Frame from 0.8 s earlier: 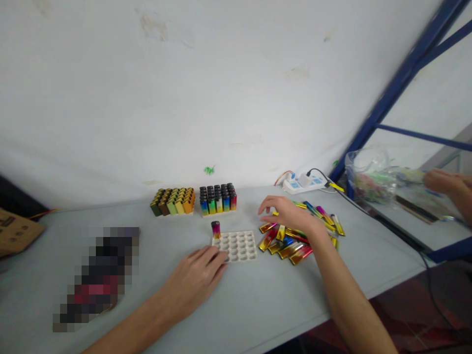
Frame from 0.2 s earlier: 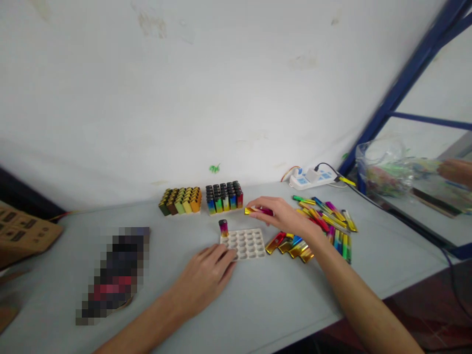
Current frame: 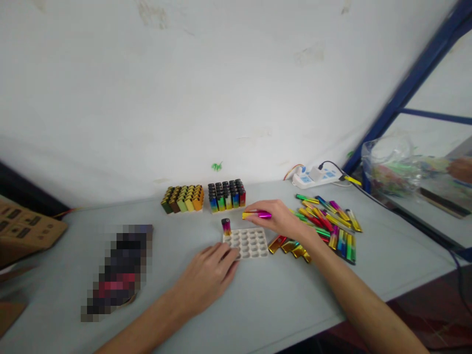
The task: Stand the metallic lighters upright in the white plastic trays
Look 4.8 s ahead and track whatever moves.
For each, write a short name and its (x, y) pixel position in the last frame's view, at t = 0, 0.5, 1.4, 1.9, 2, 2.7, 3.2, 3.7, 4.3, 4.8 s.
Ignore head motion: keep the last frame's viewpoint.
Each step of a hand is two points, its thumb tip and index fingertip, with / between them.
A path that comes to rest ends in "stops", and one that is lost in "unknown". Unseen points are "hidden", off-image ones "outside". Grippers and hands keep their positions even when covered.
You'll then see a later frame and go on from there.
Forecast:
purple and gold metallic lighter: (257, 214) (243, 224) (239, 227) stops
green and gold metallic lighter: hidden hidden hidden (289, 210) (289, 209) (263, 216) (250, 221) (243, 224) stops
right hand: (248, 219)/(244, 215) (237, 232)/(240, 227) (233, 233)/(242, 231) (285, 211)/(288, 207) (287, 211)/(290, 209) (254, 218)/(254, 214) (242, 229)/(253, 228) (252, 231)/(253, 223) (284, 225)/(295, 220) (275, 211)/(278, 209)

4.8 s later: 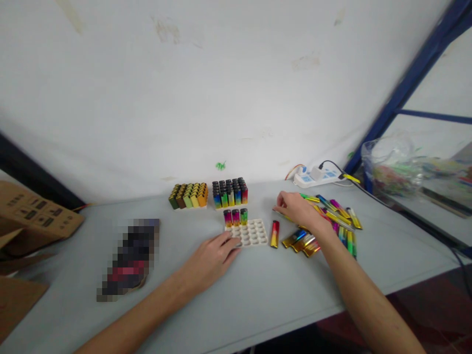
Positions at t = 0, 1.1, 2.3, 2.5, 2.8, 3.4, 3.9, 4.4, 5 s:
silver and gold metallic lighter: (280, 210) (259, 206) (251, 215) stops
red and gold metallic lighter: (275, 234) (275, 234) (275, 234) (274, 245) (272, 245) (274, 233) (261, 211) (262, 206) (258, 213)
right hand: (275, 208)/(278, 206) (256, 211)/(257, 206) (270, 220)/(278, 220) (266, 227)/(282, 230) (269, 221)/(278, 224) (270, 251)/(270, 226) (259, 221)/(254, 205) (259, 210)/(251, 197) (256, 220)/(249, 199)

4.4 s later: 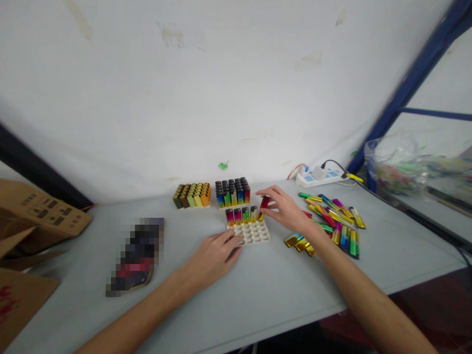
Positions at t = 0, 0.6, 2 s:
right hand: (262, 209)/(254, 196) (259, 219)/(251, 199) (275, 216)/(276, 212)

